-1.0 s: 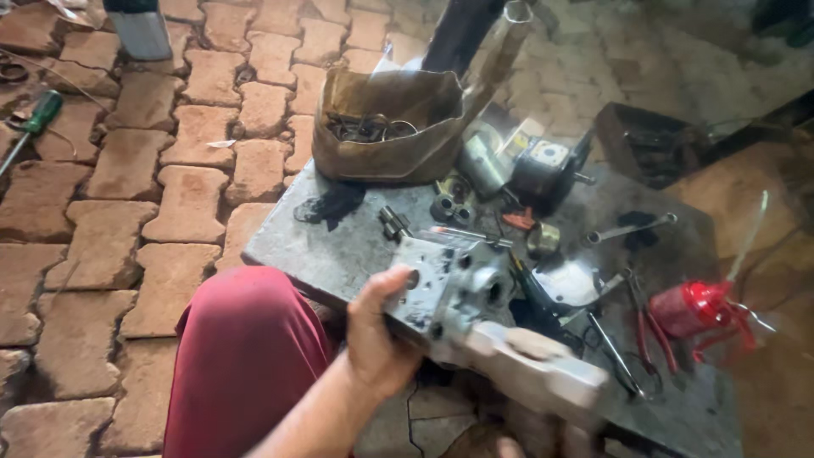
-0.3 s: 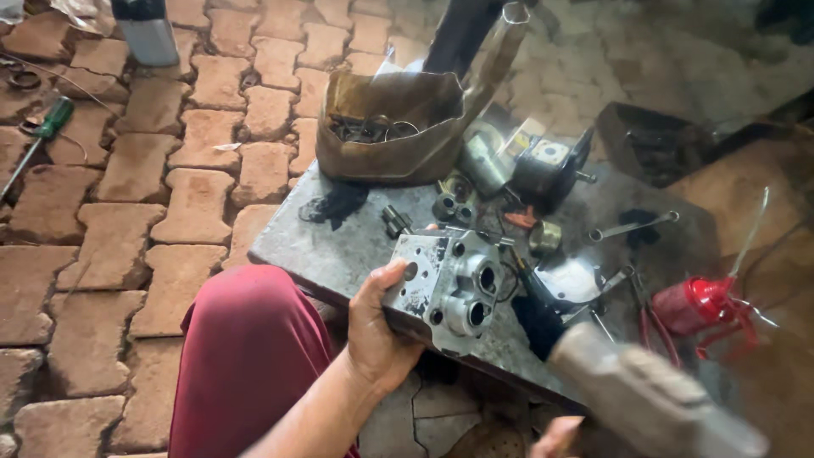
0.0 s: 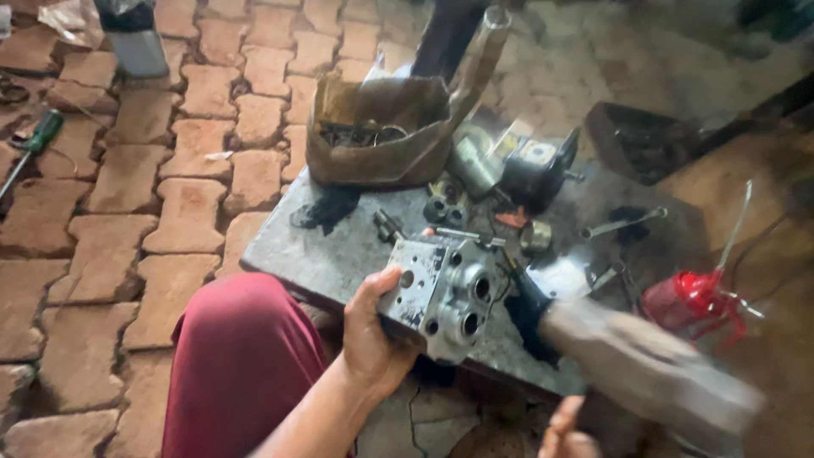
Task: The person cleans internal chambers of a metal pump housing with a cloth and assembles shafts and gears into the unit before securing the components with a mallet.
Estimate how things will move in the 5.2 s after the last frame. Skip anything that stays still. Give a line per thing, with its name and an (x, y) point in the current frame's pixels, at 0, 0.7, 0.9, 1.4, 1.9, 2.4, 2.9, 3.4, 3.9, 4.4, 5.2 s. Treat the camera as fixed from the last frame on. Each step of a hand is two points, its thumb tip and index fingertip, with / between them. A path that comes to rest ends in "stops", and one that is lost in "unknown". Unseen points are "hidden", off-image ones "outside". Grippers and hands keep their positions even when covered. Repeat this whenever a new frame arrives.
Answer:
metal pump housing: (439, 296) (450, 288) (445, 295) (453, 307) (444, 302) (459, 300) (446, 317) (449, 314) (457, 314) (439, 303) (413, 280)
heavy steel hammer: (642, 382) (563, 374) (656, 384) (585, 358) (514, 378) (577, 401) (530, 346) (536, 357) (577, 371) (501, 396) (434, 396)
left hand: (392, 264)/(430, 232) (400, 265)/(441, 238) (400, 268)/(441, 239) (408, 273)/(449, 243) (406, 271)/(451, 244) (408, 265)/(451, 238) (408, 278)/(453, 251) (410, 277)/(458, 249) (402, 271)/(455, 254) (382, 264)/(437, 250) (363, 248)/(412, 233)
right hand: (569, 405)/(586, 358) (540, 410)/(561, 363) (587, 413)/(614, 369) (546, 398)/(580, 374) (508, 403)/(530, 369) (510, 399)/(531, 364) (525, 384)/(549, 343) (522, 391)/(537, 348) (548, 412)/(558, 374) (480, 423)/(482, 388) (415, 446)/(405, 410)

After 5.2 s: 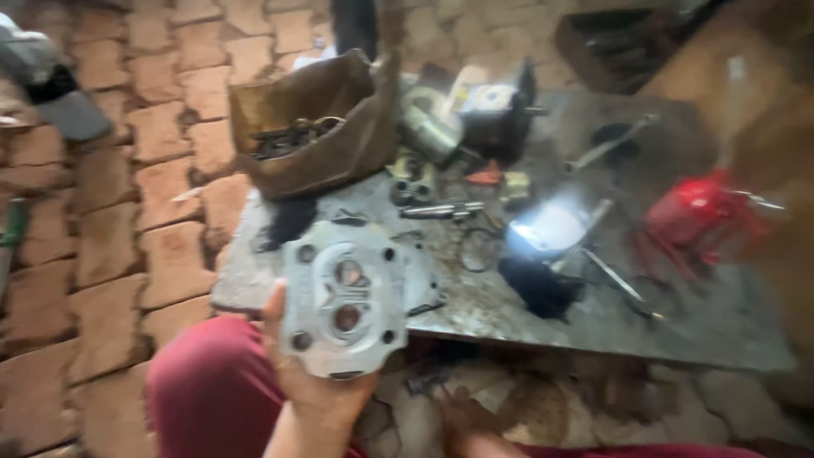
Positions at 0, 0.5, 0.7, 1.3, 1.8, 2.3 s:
metal pump housing: (343, 300) (371, 300) (392, 285) (512, 295) (488, 318) (488, 327)
left hand: (275, 285)/(329, 251) (302, 281)/(357, 259) (330, 288)/(378, 265) (466, 346)/(434, 269) (473, 358)/(441, 271) (477, 363)/(442, 280)
right hand: (438, 439)/(424, 404) (412, 420)/(409, 393) (416, 376)/(467, 303) (518, 337)/(564, 265) (510, 338)/(516, 276) (498, 340)/(515, 280)

